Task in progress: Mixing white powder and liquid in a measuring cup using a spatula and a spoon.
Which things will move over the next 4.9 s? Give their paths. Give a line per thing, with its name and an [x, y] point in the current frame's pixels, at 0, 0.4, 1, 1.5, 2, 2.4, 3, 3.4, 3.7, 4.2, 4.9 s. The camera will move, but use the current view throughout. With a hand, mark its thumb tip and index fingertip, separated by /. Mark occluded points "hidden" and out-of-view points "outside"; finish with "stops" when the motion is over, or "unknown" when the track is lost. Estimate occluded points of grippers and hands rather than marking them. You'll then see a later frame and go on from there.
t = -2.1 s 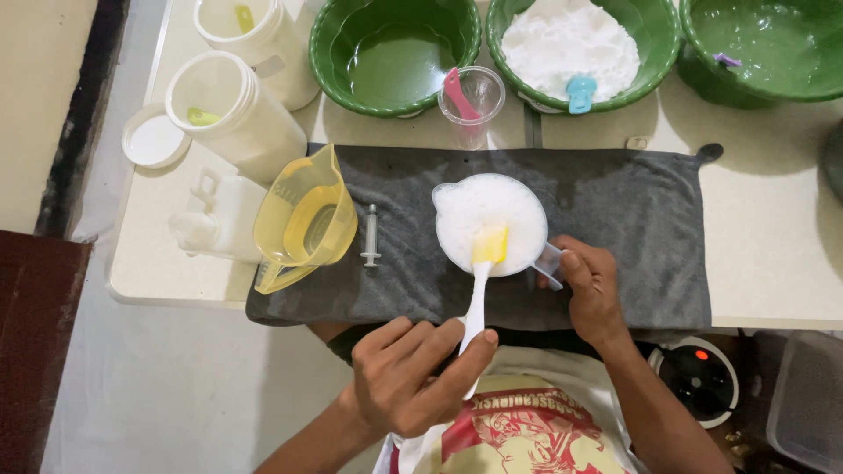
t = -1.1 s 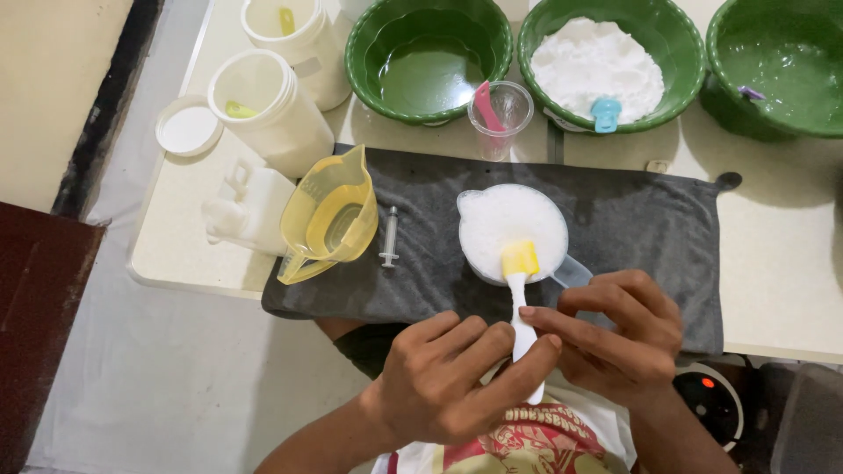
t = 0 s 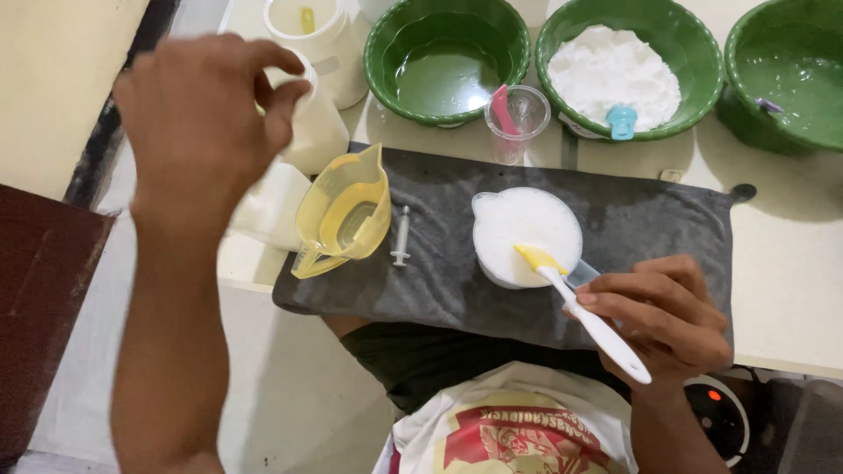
white spatula with yellow head: [581, 311] [583, 312] [599, 300] [600, 301] [597, 298] [598, 300] [601, 298] [598, 296] stops
light green plastic spoon: [266, 105] [262, 106] [266, 89] [269, 73] [227, 47] [268, 94] [249, 70] [236, 67] [229, 74] [227, 88] [238, 74]
left hand: [305, 90]/[293, 66] [279, 99]/[242, 51] [251, 95]/[250, 83] [249, 75]/[243, 56] [193, 35]/[189, 45] [268, 81]/[247, 71] [221, 38]/[213, 64] [197, 36]/[188, 71] [188, 48]/[181, 76] [189, 68]/[177, 99] [199, 52]/[201, 79]
right hand: [577, 303]/[587, 298] [582, 311]/[586, 301] [581, 294]/[607, 292] [583, 296]/[607, 292] [580, 295]/[603, 290] [579, 294]/[604, 289] [584, 290]/[607, 285] stops

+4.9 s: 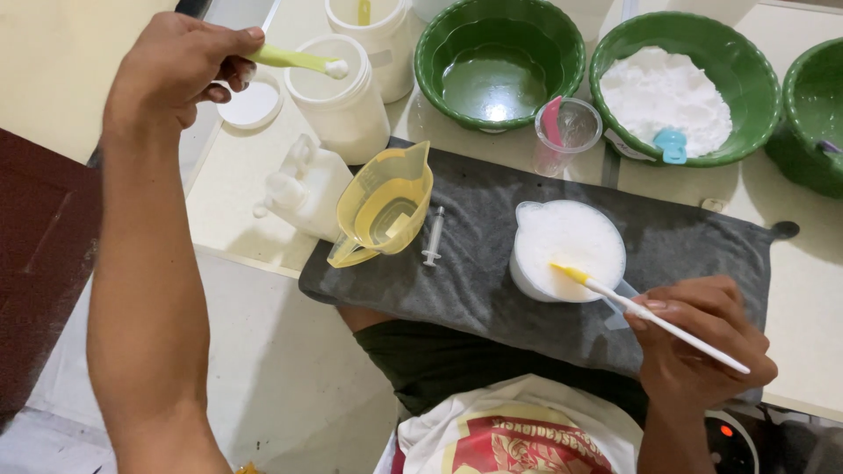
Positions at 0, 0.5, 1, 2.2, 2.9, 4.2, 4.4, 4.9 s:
white spatula with yellow head: [647, 315] [689, 315] [688, 307] [705, 307] [686, 303] [663, 272] [645, 275] [571, 200]
light green plastic spoon: [296, 59] [484, 139] [550, 196] [353, 35] [318, 81] [326, 84] stops
left hand: [263, 34]/[261, 61] [455, 89]/[442, 128] [536, 162]/[506, 191] [324, 4]/[308, 29] [311, 47]/[286, 51] [687, 275]/[701, 244] [662, 267]/[683, 257] [568, 194]/[557, 185]
right hand: [629, 306]/[654, 305] [671, 302]/[697, 309] [669, 299]/[699, 299] [683, 297]/[713, 300] [666, 290]/[701, 305] [642, 274]/[655, 254] [633, 271]/[641, 261] [636, 280]/[654, 268]

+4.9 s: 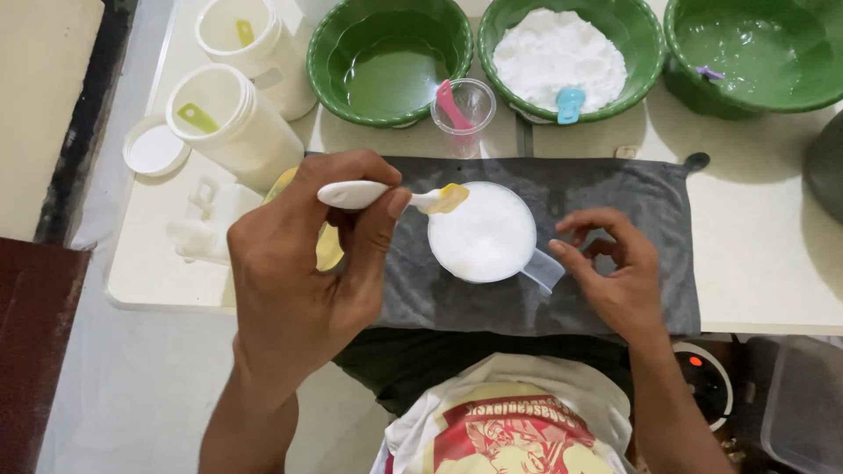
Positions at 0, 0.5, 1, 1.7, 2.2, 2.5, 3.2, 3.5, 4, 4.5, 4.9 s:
white spatula with yellow head: [402, 198] [454, 209] [472, 217] [469, 218] [467, 216] [467, 220] [475, 229] [471, 225] [478, 204] [479, 192] [474, 202]
left hand: [397, 193]/[384, 186] [456, 211]/[456, 199] [472, 215]/[472, 207] [470, 224]/[474, 222] [469, 221]/[474, 218] [469, 226]/[473, 224] [487, 235]/[488, 239] [482, 230]/[485, 236] [476, 197]/[477, 201] [490, 188]/[490, 187] [476, 209]/[474, 204]
right hand: [553, 244]/[566, 229] [576, 278]/[546, 261] [537, 292]/[543, 268] stops

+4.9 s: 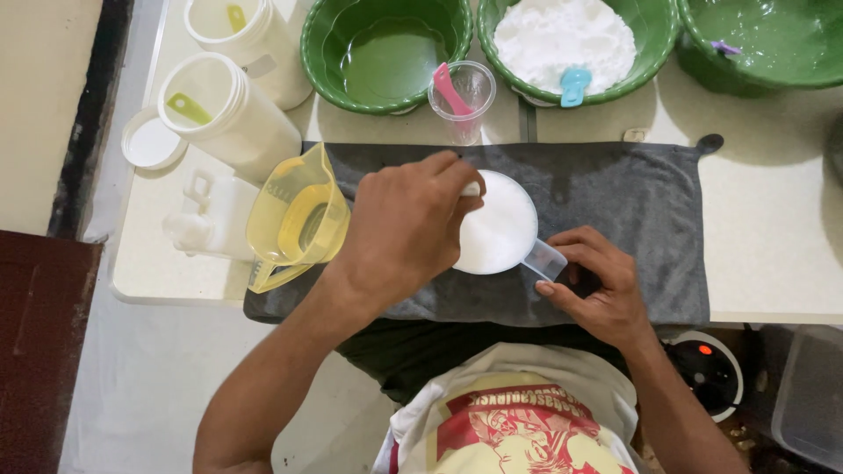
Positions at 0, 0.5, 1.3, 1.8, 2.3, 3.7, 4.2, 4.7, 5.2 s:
white spatula with yellow head: [470, 192] [473, 184] [474, 194] [463, 204] [466, 203] [468, 205] [465, 211] [463, 188] [474, 198]
left hand: [472, 199]/[470, 194] [483, 184]/[482, 180] [480, 197]/[485, 192] [468, 199]/[465, 199] [475, 192]/[472, 190] [473, 195]/[471, 195] [473, 214]/[469, 208] [472, 190]/[464, 184] [487, 201]/[486, 195]

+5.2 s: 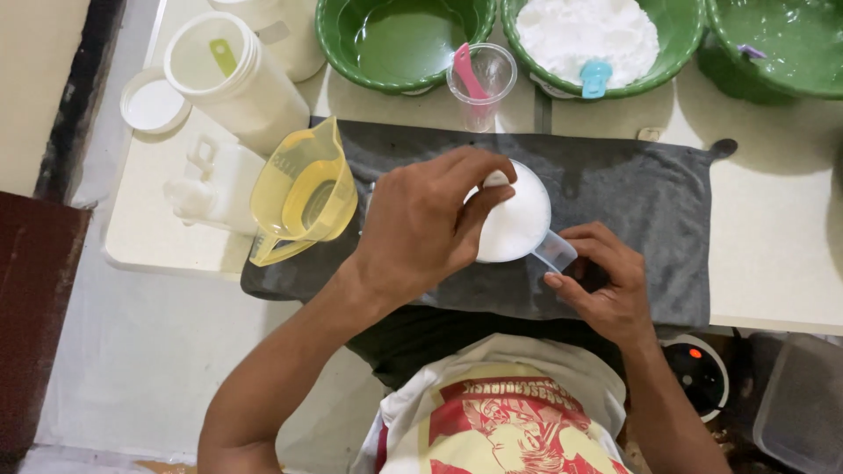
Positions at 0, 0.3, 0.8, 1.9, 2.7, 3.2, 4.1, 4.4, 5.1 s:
white spatula with yellow head: [494, 182] [486, 176] [489, 184] [483, 180] [488, 188] [487, 183] [493, 172] [487, 198] [496, 179]
left hand: [507, 186]/[506, 180] [495, 176]/[488, 173] [502, 188]/[507, 176] [488, 190]/[494, 172] [490, 196]/[496, 181] [492, 187]/[498, 172] [498, 168]/[502, 162] [493, 201]/[502, 193] [505, 187]/[507, 175]

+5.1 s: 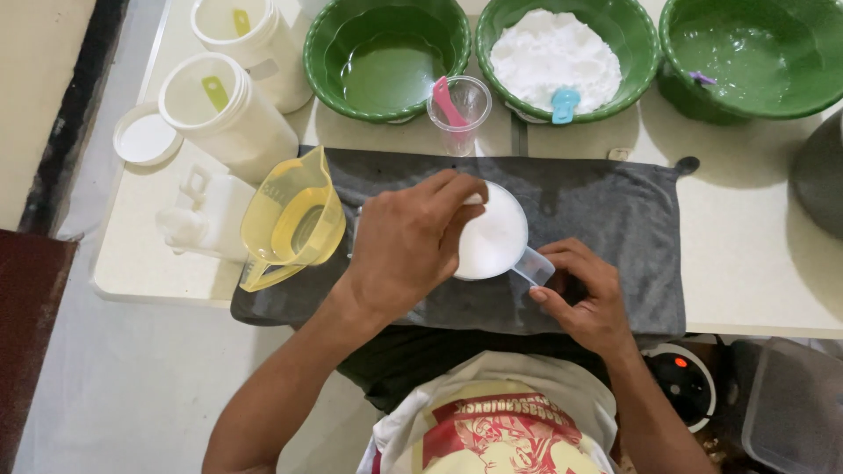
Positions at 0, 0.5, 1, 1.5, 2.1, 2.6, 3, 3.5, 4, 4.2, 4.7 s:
white spatula with yellow head: [473, 201] [468, 210] [485, 212] [552, 200] [483, 202] [486, 215] [466, 191] [466, 199] [471, 210] [460, 206] [456, 204]
left hand: [481, 208]/[482, 197] [470, 215]/[477, 207] [491, 217]/[501, 210] [555, 205]/[559, 188] [484, 210]/[494, 199] [490, 219]/[495, 204] [465, 196]/[473, 186] [472, 198]/[478, 189] [475, 207]/[480, 193] [469, 212]/[472, 200] [456, 211]/[462, 200]
right hand: [528, 287]/[533, 268] [519, 288]/[524, 268] [529, 287]/[531, 270] [586, 279]/[592, 262] [530, 287]/[531, 273] stops

